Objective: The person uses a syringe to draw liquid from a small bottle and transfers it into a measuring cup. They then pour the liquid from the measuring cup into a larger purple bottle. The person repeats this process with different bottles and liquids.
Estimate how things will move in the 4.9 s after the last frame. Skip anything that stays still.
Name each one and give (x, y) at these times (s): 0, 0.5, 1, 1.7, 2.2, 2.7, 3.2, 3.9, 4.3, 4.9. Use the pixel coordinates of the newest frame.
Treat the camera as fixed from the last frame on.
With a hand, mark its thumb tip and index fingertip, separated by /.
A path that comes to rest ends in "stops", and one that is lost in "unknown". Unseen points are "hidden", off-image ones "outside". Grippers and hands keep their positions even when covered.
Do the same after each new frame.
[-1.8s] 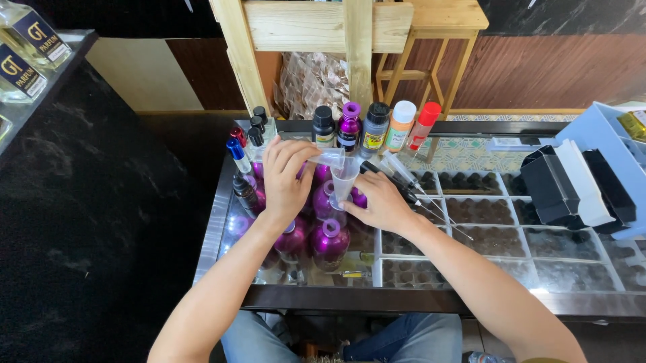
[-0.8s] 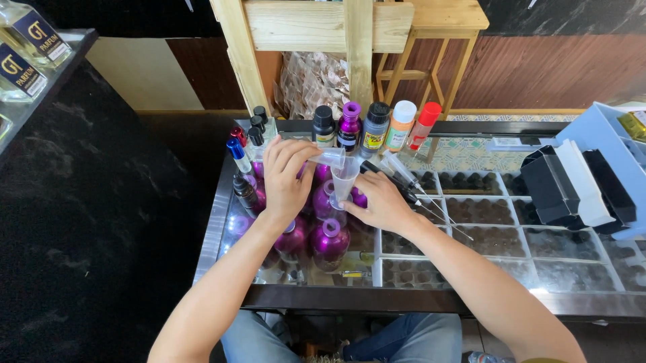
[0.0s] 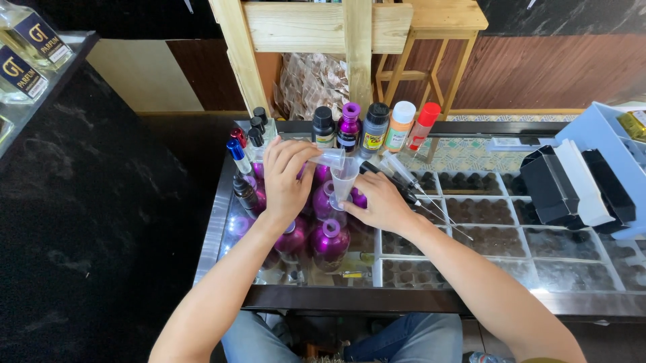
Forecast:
left hand: (314, 157)/(319, 151) (313, 157)/(320, 151) (313, 157)/(320, 151) (311, 156)/(320, 151) (312, 156)/(321, 151) (313, 155)/(323, 150) (324, 156)/(336, 154) (328, 160)/(329, 150) (328, 165)/(316, 145) (321, 175)/(314, 170)

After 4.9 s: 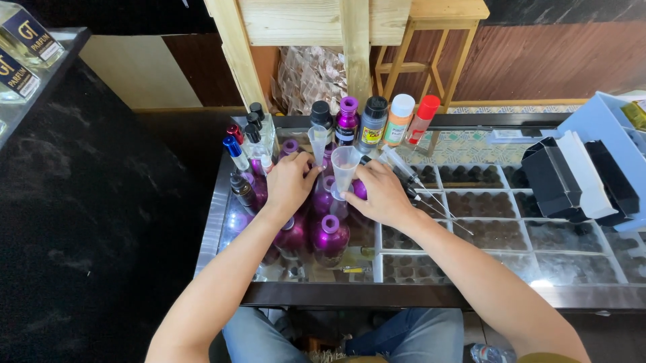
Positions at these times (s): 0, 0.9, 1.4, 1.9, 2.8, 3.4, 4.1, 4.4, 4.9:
narrow clear measuring cup: (319, 145) (317, 143) (317, 143) (317, 143) (317, 143) (317, 143) (317, 143) (317, 143) (303, 135)
wide clear conical measuring cup: (343, 171) (351, 159) (351, 157) (351, 157) (351, 157) (351, 157) (349, 158) (350, 158) (358, 153)
small white-capped dropper bottle: (266, 164) (266, 164) (267, 169) (302, 175) (347, 188) (348, 187) (310, 163) (307, 164) (304, 159)
left hand: (319, 170)/(312, 165) (328, 212)/(312, 211) (318, 227)/(295, 227) (323, 224)/(295, 227) (342, 199)/(340, 185) (348, 205)/(344, 184) (304, 164)/(318, 161) (309, 162)/(316, 167) (306, 157)/(313, 169)
right hand: (344, 195)/(352, 182) (335, 191)/(334, 186) (270, 171)/(262, 146) (300, 178)/(304, 166) (355, 190)/(356, 184) (357, 185)/(357, 181) (358, 183)/(371, 163) (343, 184)/(359, 155) (359, 172)/(360, 160)

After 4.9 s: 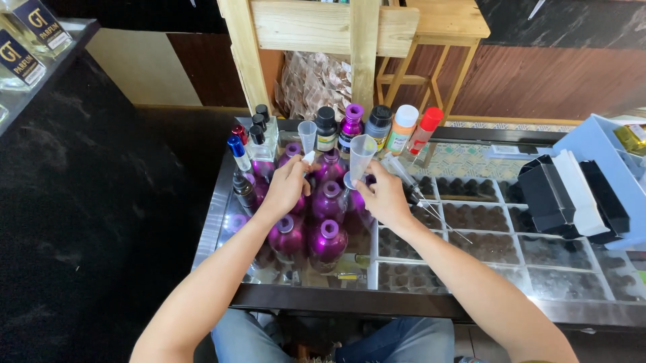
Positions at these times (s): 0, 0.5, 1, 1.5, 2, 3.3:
small white-capped dropper bottle: (307, 163) (313, 177) (316, 178) (314, 169) (318, 177) (321, 180)
left hand: (309, 162)/(316, 173) (311, 161)/(328, 172) (316, 162)/(328, 174) (325, 168)/(323, 164) (316, 162)/(331, 169) (331, 184)/(332, 170)

